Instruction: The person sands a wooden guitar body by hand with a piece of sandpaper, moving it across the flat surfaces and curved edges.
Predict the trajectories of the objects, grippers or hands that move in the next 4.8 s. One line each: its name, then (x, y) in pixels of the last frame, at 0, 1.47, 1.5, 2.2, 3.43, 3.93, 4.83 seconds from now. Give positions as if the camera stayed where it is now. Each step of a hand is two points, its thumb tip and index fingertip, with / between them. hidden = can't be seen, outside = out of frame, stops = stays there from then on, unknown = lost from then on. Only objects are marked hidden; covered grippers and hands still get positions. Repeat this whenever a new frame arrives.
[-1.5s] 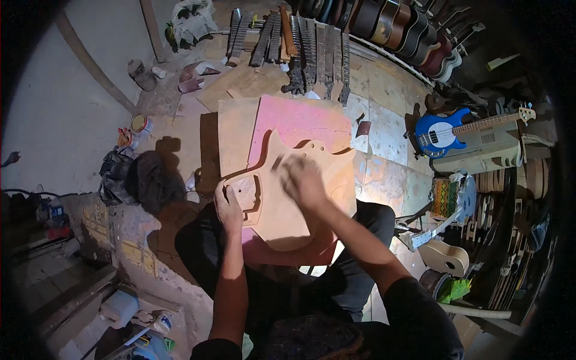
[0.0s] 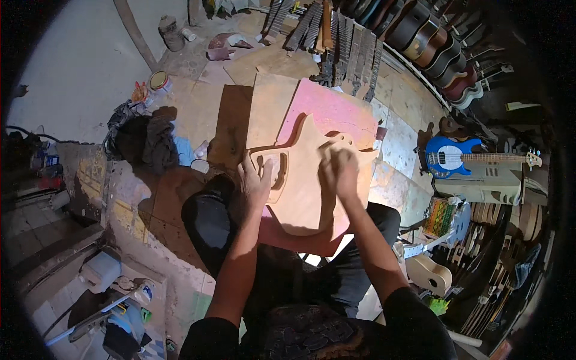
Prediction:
small folded sandpaper pad: (331, 155) (302, 131) (308, 123) (312, 166) (353, 156) (365, 151) (345, 167)
left hand: (268, 162)/(246, 151) (257, 161)/(243, 153) (260, 161)/(247, 152) (258, 162)/(244, 153) (255, 161)/(235, 149) (306, 162)/(295, 137) (303, 161)/(295, 136)
right hand: (329, 159)/(331, 154) (295, 150)/(298, 141) (304, 137)/(307, 126) (313, 171)/(317, 166) (346, 166)/(352, 159) (356, 163)/(367, 154) (339, 178)/(346, 168)

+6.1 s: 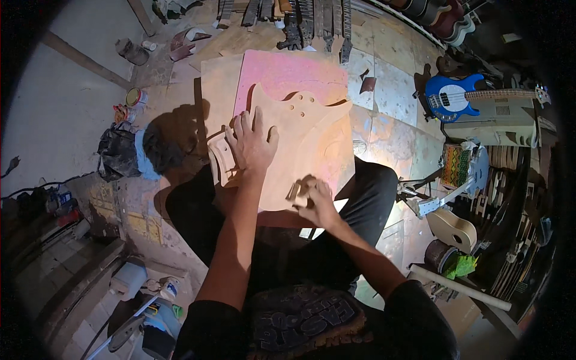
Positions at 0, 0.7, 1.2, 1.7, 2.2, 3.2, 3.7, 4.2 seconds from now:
small folded sandpaper pad: (303, 193) (311, 144) (305, 163) (305, 178) (302, 193) (303, 184) (306, 171) (321, 130)
right hand: (298, 206)/(302, 193) (302, 157)/(314, 145) (296, 176)/(304, 162) (296, 193)/(304, 177) (296, 206)/(301, 191) (298, 201)/(302, 184) (297, 187)/(302, 171) (315, 141)/(324, 132)

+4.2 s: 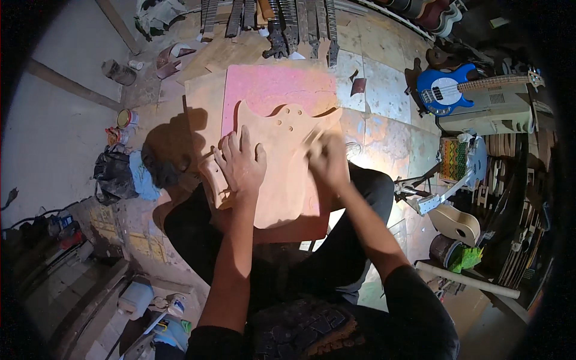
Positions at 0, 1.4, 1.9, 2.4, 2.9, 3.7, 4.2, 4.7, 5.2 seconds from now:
small folded sandpaper pad: (316, 142) (321, 132) (311, 145) (298, 183) (289, 218) (251, 212) (271, 211) (272, 182) (282, 161)
left hand: (258, 146)/(243, 127) (263, 145)/(248, 125) (262, 146)/(247, 126) (260, 144)/(244, 125) (256, 163)/(236, 133) (259, 158)/(237, 131) (258, 160)/(237, 133) (255, 161)/(234, 133) (252, 163)/(232, 137)
right hand: (310, 153)/(318, 143) (314, 144)/(326, 133) (303, 161)/(313, 149) (291, 196)/(300, 181) (285, 229)/(281, 215) (258, 227)/(246, 214) (272, 214)/(272, 205) (273, 197)/(269, 181) (279, 175)/(281, 158)

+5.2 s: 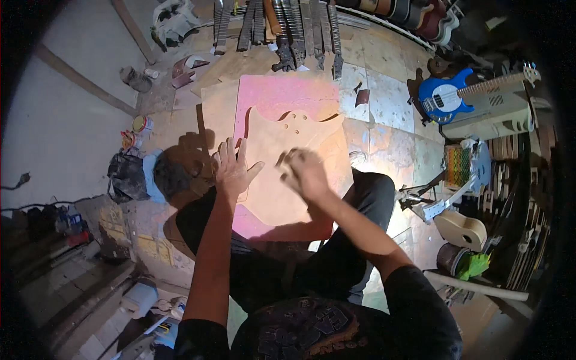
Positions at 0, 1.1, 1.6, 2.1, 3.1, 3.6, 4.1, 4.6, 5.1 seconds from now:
unfinished wooden guitar body: (273, 164) (273, 160) (273, 160) (273, 160) (290, 162) (308, 151) (314, 146) (309, 156) (307, 144)
small folded sandpaper pad: (288, 162) (360, 133) (355, 137) (338, 166) (339, 186) (367, 150) (364, 125) (342, 154) (351, 134)
left hand: (261, 165)/(242, 140) (332, 128)/(340, 116) (310, 195)/(318, 173) (277, 218)/(282, 192) (249, 202)/(243, 188) (268, 195)/(261, 190) (315, 192)/(293, 157) (316, 181)/(289, 161) (309, 172)/(285, 153)
right hand: (286, 175)/(288, 159) (359, 133)/(363, 134) (352, 137)/(358, 134) (336, 168)/(344, 160) (346, 173)/(334, 169) (370, 145)/(369, 136) (361, 135)/(365, 117) (332, 181)/(341, 153) (339, 153)/(353, 126)

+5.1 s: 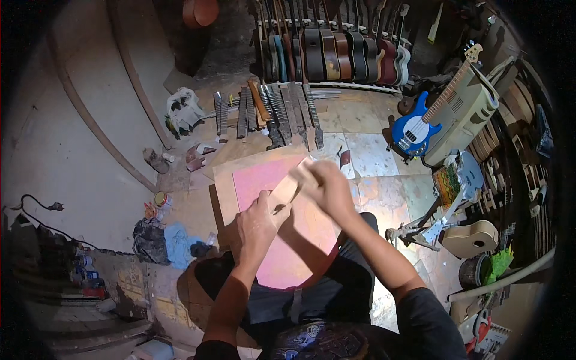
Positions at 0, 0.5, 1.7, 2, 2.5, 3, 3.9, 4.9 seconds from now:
unfinished wooden guitar body: (285, 192) (273, 189) (267, 187) (261, 184) (258, 183) (257, 184) (252, 181) (254, 180)
small folded sandpaper pad: (305, 172) (287, 174) (297, 179) (293, 178) (279, 187) (273, 183) (286, 169) (275, 164)
left hand: (287, 207)/(269, 198) (271, 202)/(254, 193) (269, 201)/(245, 190) (265, 197)/(243, 184) (241, 180)/(239, 179) (245, 180)/(241, 177) (235, 174)/(233, 171) (243, 179)/(238, 174)
right hand: (300, 186)/(306, 167) (282, 193)/(290, 174) (297, 175)/(304, 175) (295, 171)/(299, 174) (284, 176)/(293, 177) (275, 187)/(287, 183) (275, 171)/(288, 167) (270, 170)/(280, 158)

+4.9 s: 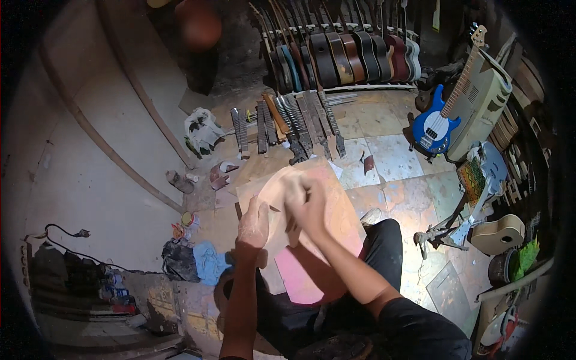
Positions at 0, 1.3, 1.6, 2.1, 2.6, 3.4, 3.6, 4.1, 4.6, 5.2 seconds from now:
unfinished wooden guitar body: (275, 202) (291, 198) (293, 201) (286, 208) (283, 218) (283, 224) (284, 222) (291, 218) (290, 220) (284, 206)
small folded sandpaper pad: (294, 187) (279, 210) (307, 164) (301, 166) (305, 166) (308, 166) (309, 166) (317, 168) (334, 247) (331, 232)
left hand: (263, 204)/(259, 199) (294, 219)/(279, 208) (298, 215)/(279, 203) (284, 179)/(283, 180) (273, 257)/(255, 235) (273, 254)/(267, 238) (273, 254)/(265, 239) (277, 252)/(269, 238) (285, 249)/(269, 241) (275, 240)/(255, 229)
right hand: (289, 193)/(299, 180) (289, 218)/(288, 208) (309, 169)/(313, 163) (301, 171)/(304, 161) (305, 174)/(310, 161) (307, 175)/(313, 160) (309, 174)/(314, 159) (316, 175)/(317, 162) (332, 230)/(328, 230) (330, 234)/(338, 234)

